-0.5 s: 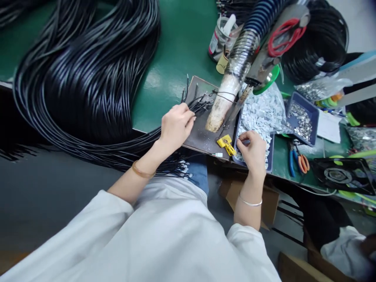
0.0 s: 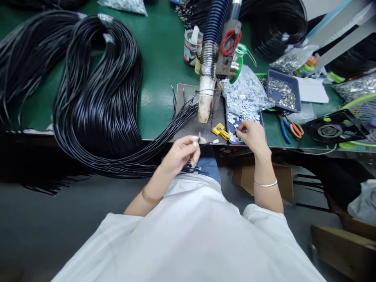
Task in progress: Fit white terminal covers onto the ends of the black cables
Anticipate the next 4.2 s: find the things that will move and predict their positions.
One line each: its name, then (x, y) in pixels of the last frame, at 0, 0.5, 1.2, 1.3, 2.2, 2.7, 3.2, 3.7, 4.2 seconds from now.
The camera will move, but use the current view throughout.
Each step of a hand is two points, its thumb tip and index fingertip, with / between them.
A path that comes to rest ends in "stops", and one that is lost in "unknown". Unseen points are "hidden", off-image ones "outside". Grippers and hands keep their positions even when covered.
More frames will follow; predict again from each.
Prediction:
black cable: (196, 139) (204, 137) (204, 139) (204, 139) (204, 141) (202, 134) (202, 133) stops
white terminal cover: hidden (241, 124) (213, 137) (213, 137) (214, 139) (214, 133) (213, 131) stops
left hand: (200, 143)/(201, 141) (214, 139)/(211, 140) (214, 139)/(211, 144) (215, 140)/(211, 145) (216, 141)/(214, 145) (213, 134)/(209, 135) (212, 132)/(211, 134) stops
right hand: (238, 132)/(239, 133) (241, 125)/(239, 127) (216, 138)/(214, 139) (215, 138)/(213, 139) (216, 138)/(214, 138) (219, 139)/(218, 137) (218, 137)/(218, 136) (216, 135)/(216, 134) (215, 135)/(214, 133)

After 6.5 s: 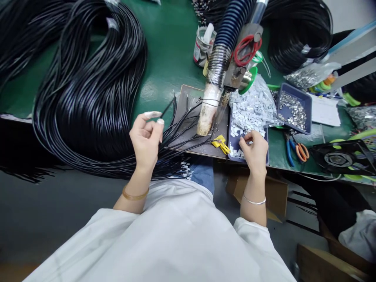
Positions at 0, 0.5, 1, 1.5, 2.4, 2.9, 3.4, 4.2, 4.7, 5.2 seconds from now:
black cable: (164, 112) (201, 150) (201, 150) (199, 153) (197, 147) (198, 144) (198, 143) (198, 144) stops
white terminal cover: (243, 139) (223, 150) (211, 148) (211, 151) (211, 147) (211, 144) (212, 142) (213, 143) (213, 141) (213, 145)
left hand: (163, 121)/(160, 118) (214, 154)/(209, 156) (218, 156)/(209, 156) (216, 158)/(208, 161) (212, 150)/(208, 150) (210, 146)/(209, 146) (209, 144)/(209, 145) (208, 146)/(208, 147) (209, 145)/(210, 146) (208, 147)/(209, 150)
right hand: (243, 139)/(244, 141) (227, 152)/(229, 156) (214, 152)/(211, 152) (214, 156)/(210, 154) (218, 154)/(217, 153) (214, 153)/(213, 153) (214, 151)/(214, 152) (216, 150)/(217, 152) (213, 147)/(212, 146) (220, 149)/(220, 149)

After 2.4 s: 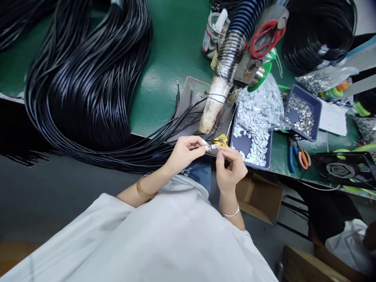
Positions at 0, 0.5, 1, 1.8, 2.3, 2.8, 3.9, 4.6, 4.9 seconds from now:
black cable: (197, 145) (199, 142) (199, 141) (199, 142) (199, 143) (200, 144) (198, 142) (192, 159) hidden
left hand: (213, 150)/(209, 149) (211, 145)/(211, 145) (210, 143)/(210, 144) (209, 145)/(209, 146) (210, 144)/(211, 145) (208, 146)/(210, 149) (209, 146)/(210, 145) (200, 160)/(201, 159) (189, 136)/(191, 136)
right hand: (219, 154)/(218, 153) (214, 153)/(213, 153) (214, 151)/(215, 152) (217, 150)/(218, 152) (214, 146)/(213, 146) (221, 149)/(222, 149) (214, 150)/(214, 150) (257, 145)/(260, 146) (240, 135)/(241, 138)

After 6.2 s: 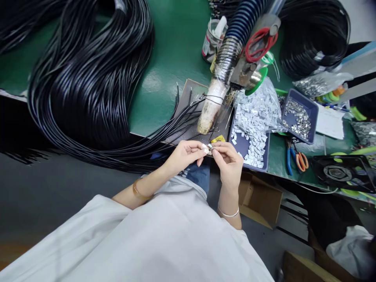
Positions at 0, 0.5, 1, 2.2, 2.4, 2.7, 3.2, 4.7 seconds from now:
black cable: (198, 149) (198, 150) (198, 154) (196, 144) (197, 143) (198, 140) (197, 142) (198, 143)
white terminal cover: (210, 146) (210, 148) (209, 154) (211, 144) (211, 144) (213, 141) (212, 142) (213, 144)
left hand: (211, 151)/(207, 156) (212, 155)/(206, 159) (209, 159)/(207, 158) (211, 146)/(210, 147) (209, 146)/(210, 145) (211, 143)/(210, 143) (208, 145)/(208, 145) (208, 147)/(208, 145)
right hand: (213, 151)/(212, 150) (214, 154)/(211, 152) (212, 154)/(210, 153) (214, 152)/(215, 153) (212, 152)/(212, 153) (213, 148)/(212, 147) (212, 149)/(212, 150) (234, 155)/(239, 150)

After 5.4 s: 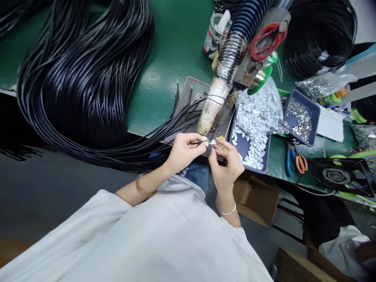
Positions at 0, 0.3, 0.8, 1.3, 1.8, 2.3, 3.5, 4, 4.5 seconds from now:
black cable: hidden hidden hidden (191, 137) (207, 170) (196, 147) (199, 152) (195, 149) (195, 146)
white terminal cover: hidden hidden hidden hidden (234, 145) (235, 152) (211, 150) (215, 154) (209, 148)
left hand: (209, 145)/(209, 144) (208, 147)/(209, 145) (206, 150)/(209, 152) (195, 141)/(198, 139) (212, 176)/(212, 178) (207, 151)/(205, 150) (211, 157)/(208, 158) (207, 154)/(205, 155) (207, 149)/(207, 152)
right hand: (213, 151)/(212, 152) (213, 151)/(213, 150) (227, 156)/(227, 156) (239, 145)/(240, 148) (236, 148)/(237, 149) (240, 147)/(241, 153) (211, 154)/(211, 155) (219, 157)/(218, 158) (214, 154)/(213, 155)

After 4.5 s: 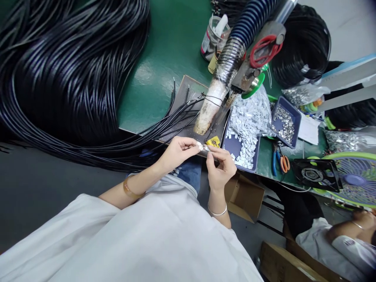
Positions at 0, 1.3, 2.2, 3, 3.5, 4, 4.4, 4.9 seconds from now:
black cable: (192, 146) (193, 144) (193, 143) (195, 164) hidden hidden hidden hidden
black cable: hidden hidden hidden hidden (160, 96) (188, 150) (194, 148) (197, 153)
white terminal cover: (206, 148) (207, 146) (208, 144) (208, 175) hidden hidden hidden hidden
white terminal cover: hidden hidden hidden hidden hidden (237, 147) (208, 150) (207, 152)
left hand: (204, 149)/(203, 152) (203, 148)/(204, 150) (204, 146)/(205, 146) (201, 162)/(202, 162) (168, 102)/(168, 105) (197, 155)/(192, 154) (206, 155)/(200, 159) (209, 159)/(201, 165)
right hand: (209, 154)/(209, 155) (208, 152)/(208, 153) (208, 148)/(208, 149) (261, 160)/(267, 156) (241, 140)/(239, 142) (239, 147)/(238, 151) (211, 154)/(209, 155) (208, 156)/(207, 155)

